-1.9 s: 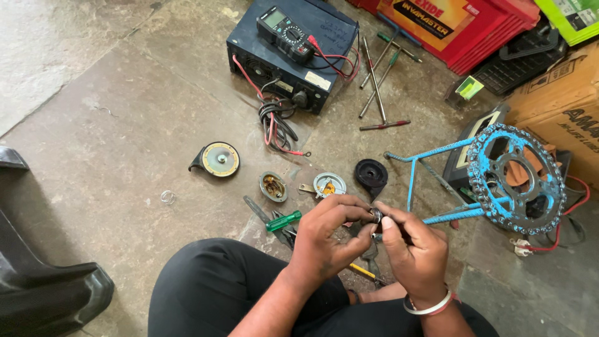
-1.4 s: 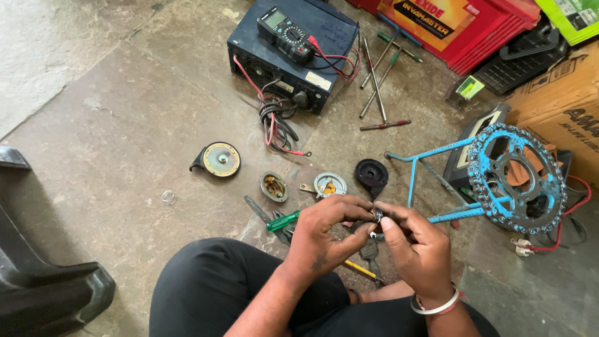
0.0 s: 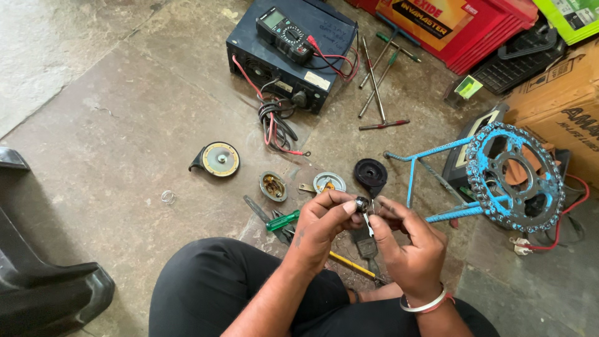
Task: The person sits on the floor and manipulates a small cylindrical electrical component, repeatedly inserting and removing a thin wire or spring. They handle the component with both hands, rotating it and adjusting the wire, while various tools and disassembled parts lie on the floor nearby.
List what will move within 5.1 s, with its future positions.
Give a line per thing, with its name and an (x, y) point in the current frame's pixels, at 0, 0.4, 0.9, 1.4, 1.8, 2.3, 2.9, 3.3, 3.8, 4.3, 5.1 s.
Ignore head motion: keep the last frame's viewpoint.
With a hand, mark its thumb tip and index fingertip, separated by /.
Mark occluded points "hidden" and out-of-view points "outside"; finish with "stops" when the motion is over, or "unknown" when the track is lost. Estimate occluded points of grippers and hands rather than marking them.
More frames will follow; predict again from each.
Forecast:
small dark cylindrical coil component: (362, 203) (355, 196) (355, 191) (358, 195) (336, 184) (329, 180) (338, 187) (364, 214) (359, 208) (349, 197) (321, 177)
thin coiled copper wire: (373, 206) (376, 211) (378, 215) (394, 207) (394, 199) hidden hidden hidden (369, 211) (394, 206) (438, 199)
left hand: (350, 204)/(356, 201) (346, 200)/(354, 184) (349, 200)/(352, 180) (353, 204)/(357, 184) (325, 187)/(338, 173) (319, 186)/(330, 172) (333, 193)/(338, 182) (354, 215)/(358, 203) (347, 210)/(355, 197) (340, 202)/(346, 186) (313, 183)/(316, 166)
right hand: (374, 219)/(384, 199) (379, 220)/(384, 203) (379, 221)/(382, 204) (400, 215)/(390, 204) (404, 207)/(392, 203) (341, 228)/(344, 216) (365, 216)/(367, 204) (363, 228)/(368, 201) (370, 226)/(370, 205) (396, 214)/(394, 199) (440, 207)/(439, 191)

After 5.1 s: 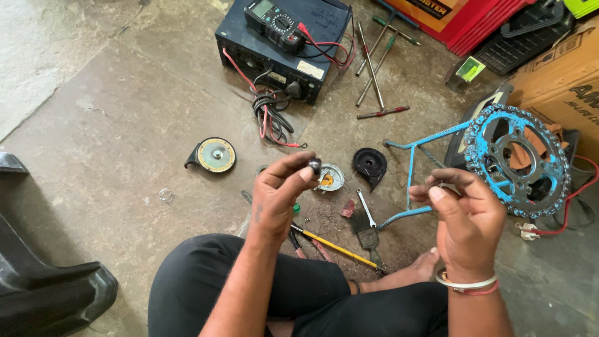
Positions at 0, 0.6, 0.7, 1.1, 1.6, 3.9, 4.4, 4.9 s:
small dark cylindrical coil component: (314, 167) (272, 157) (268, 156) (268, 150) (281, 162) (239, 155) (233, 150) (258, 150)
thin coiled copper wire: (435, 183) (492, 179) (498, 177) (525, 176) (554, 179) hidden hidden hidden
left hand: (306, 173)/(310, 155) (261, 163)/(269, 146) (258, 161)/(266, 144) (263, 158)/(260, 139) (266, 164)/(273, 153) (232, 164)/(232, 143) (224, 160)/(224, 138) (246, 156)/(254, 136)
right hand: (437, 192)/(436, 175) (489, 189)/(490, 176) (495, 189)/(497, 177) (524, 186)/(528, 174) (562, 188)/(564, 178) (574, 205)/(570, 196) (410, 224)/(409, 207) (422, 198)/(402, 157)

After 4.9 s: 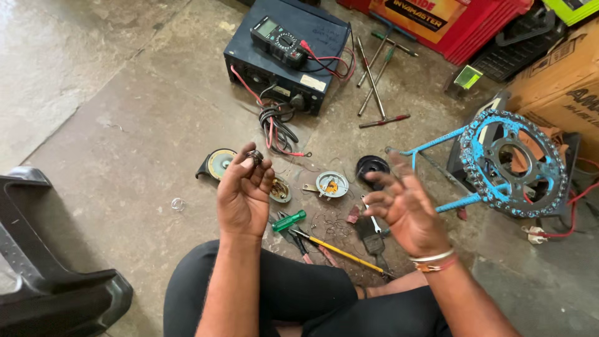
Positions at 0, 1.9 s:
small dark cylindrical coil component: (256, 157) (301, 189)
left hand: (244, 163)/(252, 145) (301, 200)/(305, 183)

